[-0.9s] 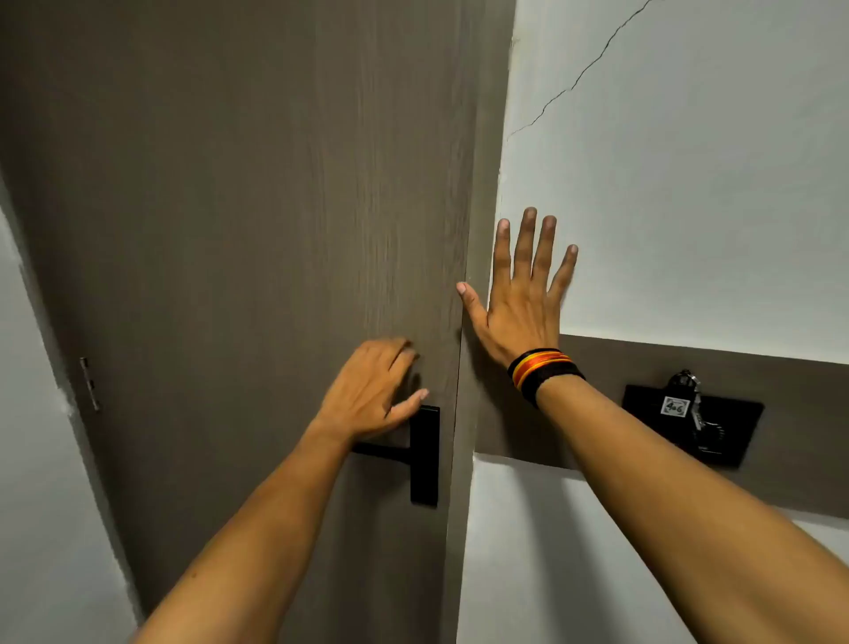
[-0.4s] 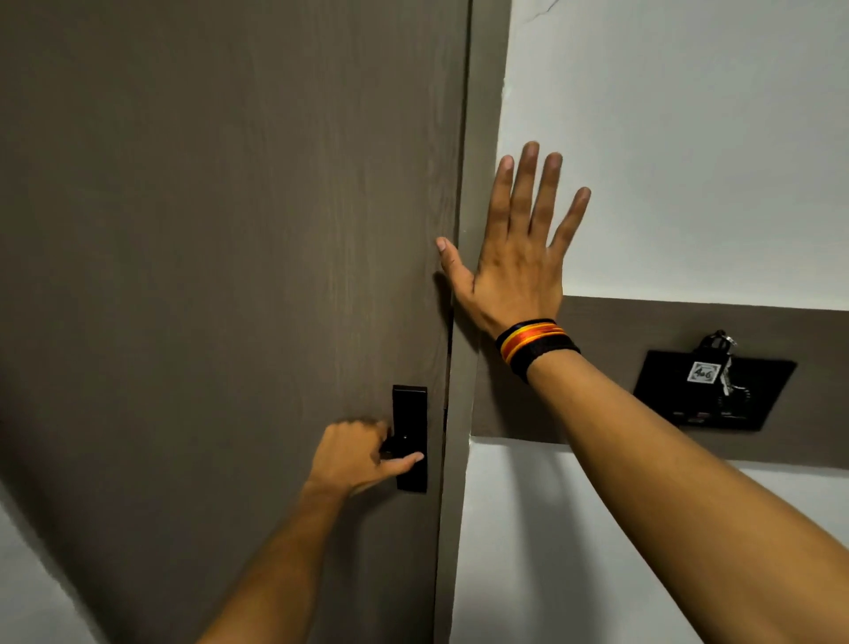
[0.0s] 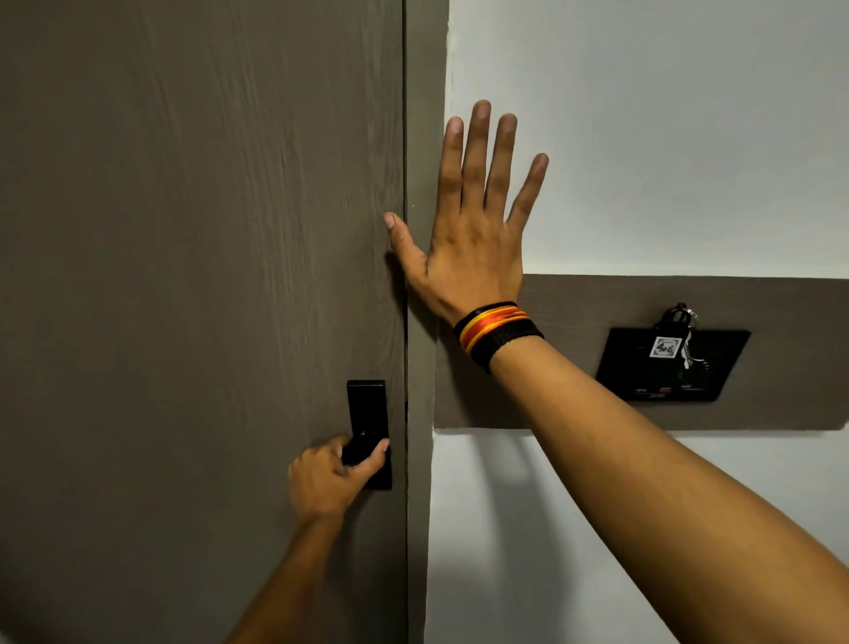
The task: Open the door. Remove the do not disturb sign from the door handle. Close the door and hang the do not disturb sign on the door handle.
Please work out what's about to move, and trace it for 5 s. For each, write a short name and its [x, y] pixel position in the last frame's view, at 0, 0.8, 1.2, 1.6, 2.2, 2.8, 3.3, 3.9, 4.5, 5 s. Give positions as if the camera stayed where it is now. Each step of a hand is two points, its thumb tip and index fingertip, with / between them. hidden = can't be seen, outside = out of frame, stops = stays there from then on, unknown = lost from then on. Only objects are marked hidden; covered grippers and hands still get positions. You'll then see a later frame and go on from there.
brown wooden door with black lever handle: [206, 279] [135, 337] [111, 359] outside outside outside outside [54, 333] [138, 314] [171, 305]
white do not disturb sign: hidden hidden hidden outside outside outside [380, 540] [522, 402] [529, 374] [533, 374]
left hand: [387, 441]/[351, 459] [367, 496]/[307, 528] [334, 591]/[253, 605] outside outside outside outside [347, 565]/[255, 590] [380, 444]/[331, 469] [381, 428]/[344, 459]
right hand: [393, 208]/[466, 124] [433, 337]/[420, 330] [401, 534]/[382, 508] outside outside [196, 616]/[231, 594] [373, 464]/[407, 436] [510, 329]/[563, 310] [523, 311]/[570, 300] [524, 312]/[569, 297]

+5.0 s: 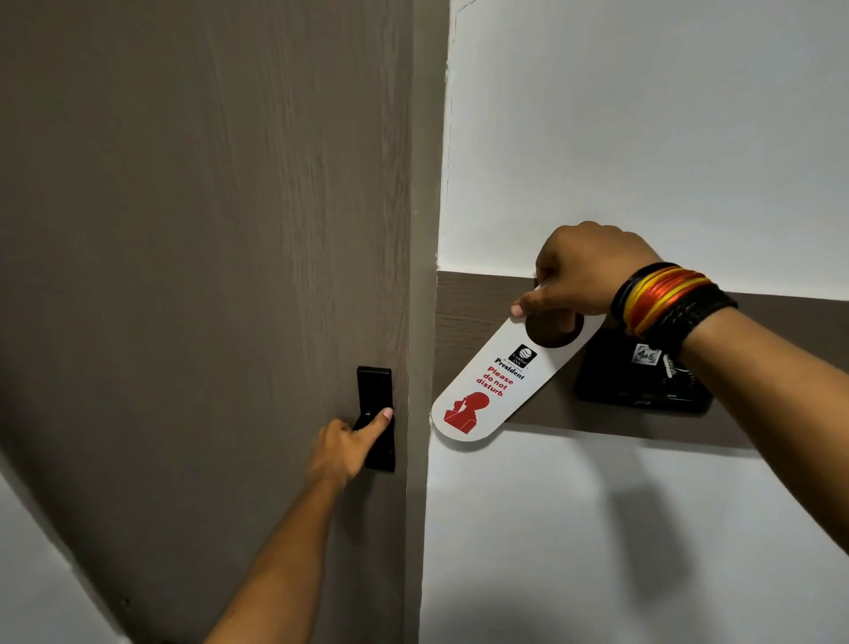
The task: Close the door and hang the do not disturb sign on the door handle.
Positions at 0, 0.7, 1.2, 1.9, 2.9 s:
brown wooden door with black lever handle: [219, 285] [215, 291] [166, 292] [166, 292] hidden
white do not disturb sign: [511, 367] [518, 373] [507, 404] [677, 470] outside
left hand: [385, 410]/[353, 435] [395, 422]/[336, 441] [463, 396]/[473, 398] [621, 470]/[628, 474] outside
right hand: [506, 311]/[550, 300] [513, 312]/[560, 303] [500, 324]/[549, 315] [715, 512]/[705, 517] outside

